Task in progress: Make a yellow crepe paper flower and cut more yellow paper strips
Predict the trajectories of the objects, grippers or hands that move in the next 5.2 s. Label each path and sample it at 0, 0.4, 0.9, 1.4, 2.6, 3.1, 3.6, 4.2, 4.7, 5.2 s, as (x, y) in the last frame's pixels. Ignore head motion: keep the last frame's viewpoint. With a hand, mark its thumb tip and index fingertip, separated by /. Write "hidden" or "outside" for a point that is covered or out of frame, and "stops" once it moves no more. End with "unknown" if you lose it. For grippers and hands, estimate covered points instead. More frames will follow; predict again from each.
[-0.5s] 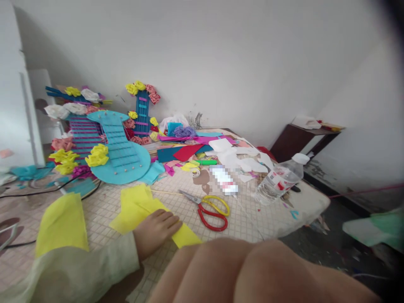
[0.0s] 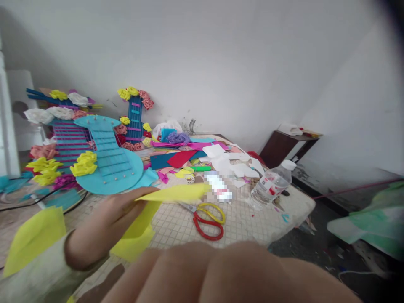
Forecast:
red and yellow scissors: (203, 216) (203, 216) (203, 216) (203, 216) (203, 216) hidden hidden (201, 215) (209, 222) (189, 213)
folded yellow crepe paper strip: (172, 194) (154, 197) (136, 200) (141, 205) (143, 208) (133, 209) (138, 210) (138, 223) (138, 223) (141, 223)

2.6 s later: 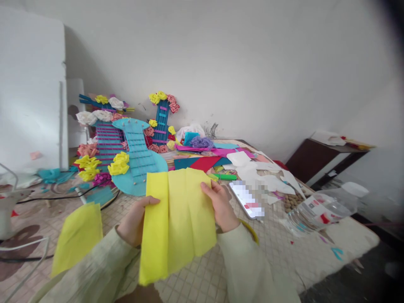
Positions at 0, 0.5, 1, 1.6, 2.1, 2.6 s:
red and yellow scissors: (250, 231) hidden hidden (229, 234) (254, 256) (229, 241)
folded yellow crepe paper strip: (178, 221) (170, 222) (171, 221) (171, 234) (170, 233) (175, 234)
left hand: (164, 203)/(174, 198) (132, 199)/(156, 194) unknown
right hand: (200, 184)/(197, 181) (207, 170)/(200, 165) (186, 188)/(182, 192) (237, 242)/(233, 228) (235, 255)/(230, 252) (208, 239)/(217, 238)

